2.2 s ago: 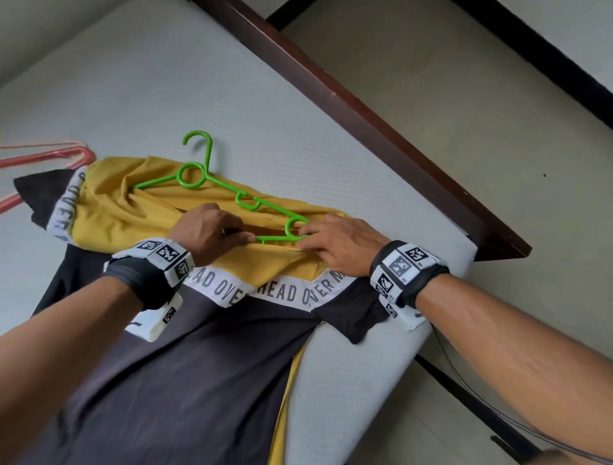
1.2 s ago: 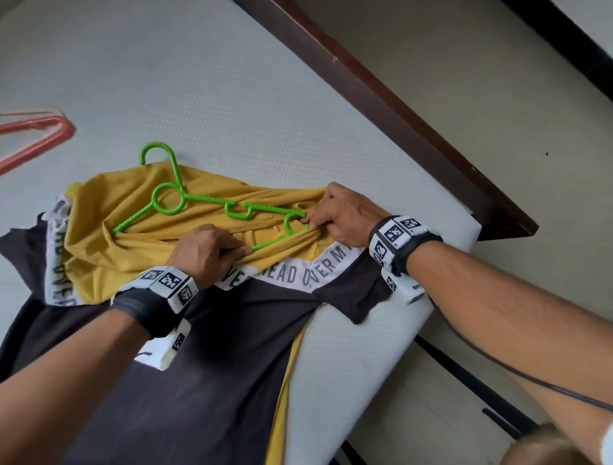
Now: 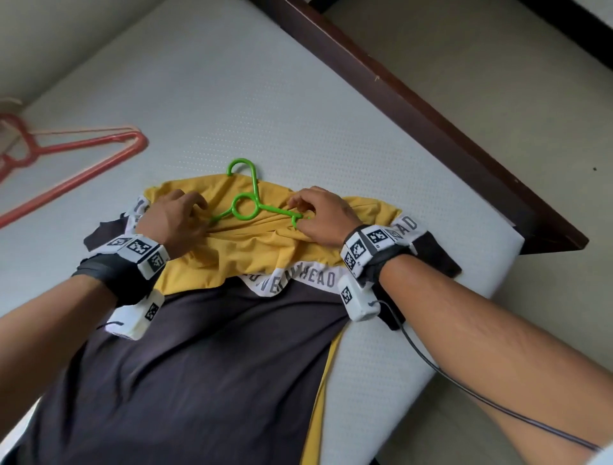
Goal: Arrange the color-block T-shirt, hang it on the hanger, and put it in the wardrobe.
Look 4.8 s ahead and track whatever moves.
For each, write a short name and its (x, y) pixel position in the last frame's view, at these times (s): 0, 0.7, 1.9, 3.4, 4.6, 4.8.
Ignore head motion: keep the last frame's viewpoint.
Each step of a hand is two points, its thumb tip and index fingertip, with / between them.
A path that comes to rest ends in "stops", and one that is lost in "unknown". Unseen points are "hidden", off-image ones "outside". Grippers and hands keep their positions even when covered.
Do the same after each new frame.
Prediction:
yellow and black color-block T-shirt: (225, 331) (218, 335) (221, 351) (230, 349) (238, 354) (235, 358)
green plastic hanger: (246, 212) (263, 231) (277, 251) (266, 243) (261, 240) (261, 247)
left hand: (207, 222)/(205, 211) (206, 234)/(209, 230) (215, 231)/(215, 233) (216, 240)/(229, 235) (240, 247)/(236, 234) (238, 254)/(234, 242)
right hand: (299, 224)/(288, 208) (288, 238)/(285, 223) (299, 266)/(299, 253) (321, 262)/(325, 266) (309, 248)/(325, 254) (315, 264)/(323, 255)

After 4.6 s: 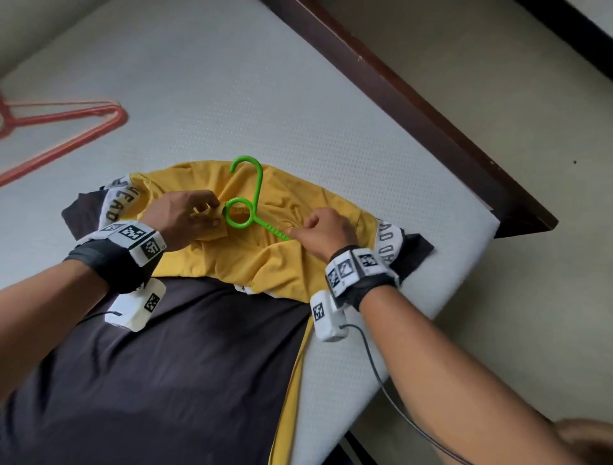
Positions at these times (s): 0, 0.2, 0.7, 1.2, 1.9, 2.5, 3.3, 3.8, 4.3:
yellow and black color-block T-shirt: (216, 326) (212, 330) (212, 327) (213, 329) outside hidden hidden hidden (177, 288)
green plastic hanger: (241, 216) (241, 223) (243, 212) (250, 189) outside hidden hidden outside (154, 33)
left hand: (220, 223)/(216, 210) (218, 229)/(215, 217) (217, 218)/(213, 206) (231, 183)/(229, 184) unknown
right hand: (289, 225)/(305, 231) (295, 241)/(303, 232) (300, 227)/(299, 213) (308, 234)/(307, 222) unknown

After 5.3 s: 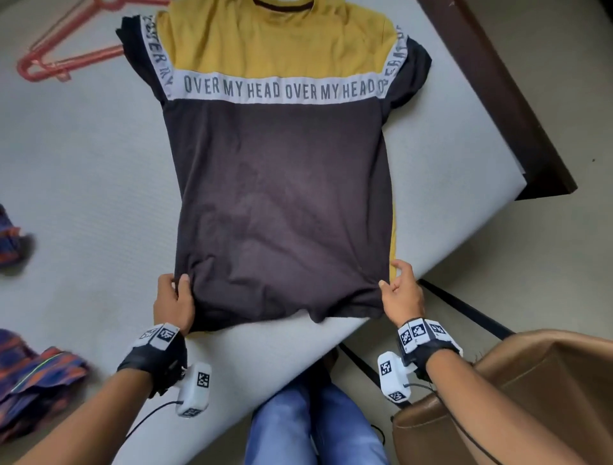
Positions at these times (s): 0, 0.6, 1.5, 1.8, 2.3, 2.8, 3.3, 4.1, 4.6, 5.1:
yellow and black color-block T-shirt: (283, 163) (284, 181) (289, 193) (285, 180) (288, 173) (292, 175) (312, 143) hidden hidden hidden
green plastic hanger: hidden hidden hidden (283, 4) (283, 4) (283, 4) outside hidden hidden hidden
left hand: (189, 276)/(184, 283) (177, 322)/(167, 333) (198, 334)/(175, 307) (221, 265)/(207, 230) (251, 179)/(233, 133) (250, 120)/(238, 94) outside unknown
right hand: (381, 282)/(391, 263) (407, 302)/(403, 285) (308, 304)/(301, 275) (289, 259)/(281, 245) (324, 135)/(313, 119) (340, 49)/(338, 34) outside unknown

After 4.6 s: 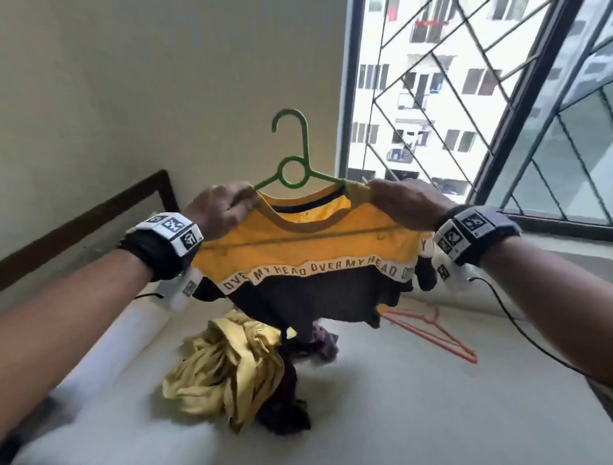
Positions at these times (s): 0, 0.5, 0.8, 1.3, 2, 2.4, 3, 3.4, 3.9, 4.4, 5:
yellow and black color-block T-shirt: (306, 273) outside hidden hidden hidden hidden hidden hidden hidden hidden hidden
green plastic hanger: (294, 174) outside hidden hidden hidden hidden hidden hidden hidden hidden hidden
left hand: (260, 197)/(258, 206) outside unknown
right hand: (375, 195)/(375, 198) (56, 275)/(57, 270) outside unknown

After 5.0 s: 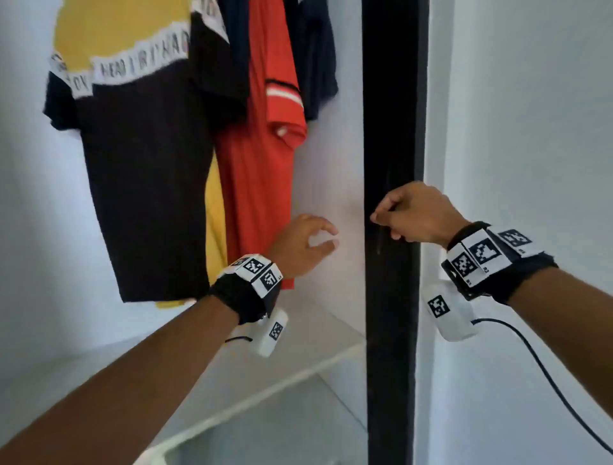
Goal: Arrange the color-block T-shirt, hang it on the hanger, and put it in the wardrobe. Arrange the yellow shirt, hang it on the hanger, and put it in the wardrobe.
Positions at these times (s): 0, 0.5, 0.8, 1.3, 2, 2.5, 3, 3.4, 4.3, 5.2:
left hand: (332, 239)/(330, 232) outside outside unknown
right hand: (367, 209)/(373, 218) outside unknown

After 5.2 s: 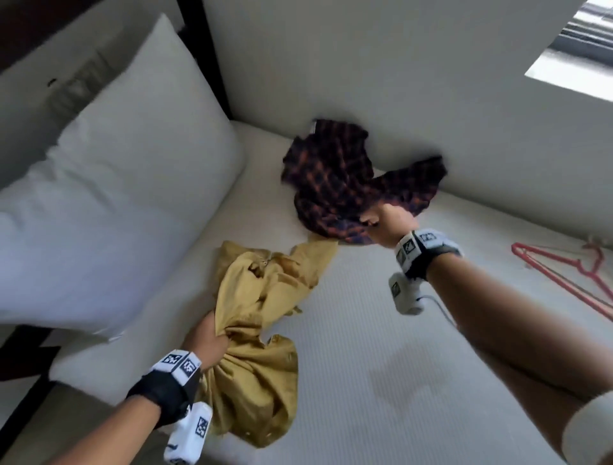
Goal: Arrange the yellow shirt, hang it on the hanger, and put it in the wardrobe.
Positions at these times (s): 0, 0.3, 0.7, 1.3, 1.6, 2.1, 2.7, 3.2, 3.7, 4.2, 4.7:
yellow button-up shirt: (257, 331) (263, 325) (259, 366) (304, 389) (301, 377) (305, 384) (290, 373) (298, 359) (291, 355) (234, 411) (107, 340)
left hand: (223, 339)/(222, 312) (234, 347)/(246, 306) (238, 411)/(238, 387) (267, 380)/(270, 354) (286, 378)/(282, 342) (263, 395)/(271, 381) (151, 283)/(168, 264) (235, 393)/(223, 358) (212, 378)/(220, 370) (146, 310)/(152, 305) outside
right hand: (372, 228)/(359, 218) (285, 282)/(297, 279) (278, 366)/(282, 360) (338, 417)/(347, 397) (320, 354)/(329, 336) (316, 398)/(305, 380) (420, 283)/(443, 259) (235, 424)/(248, 388) (232, 399)/(220, 361) (182, 307)/(191, 317) (122, 282)/(151, 286)

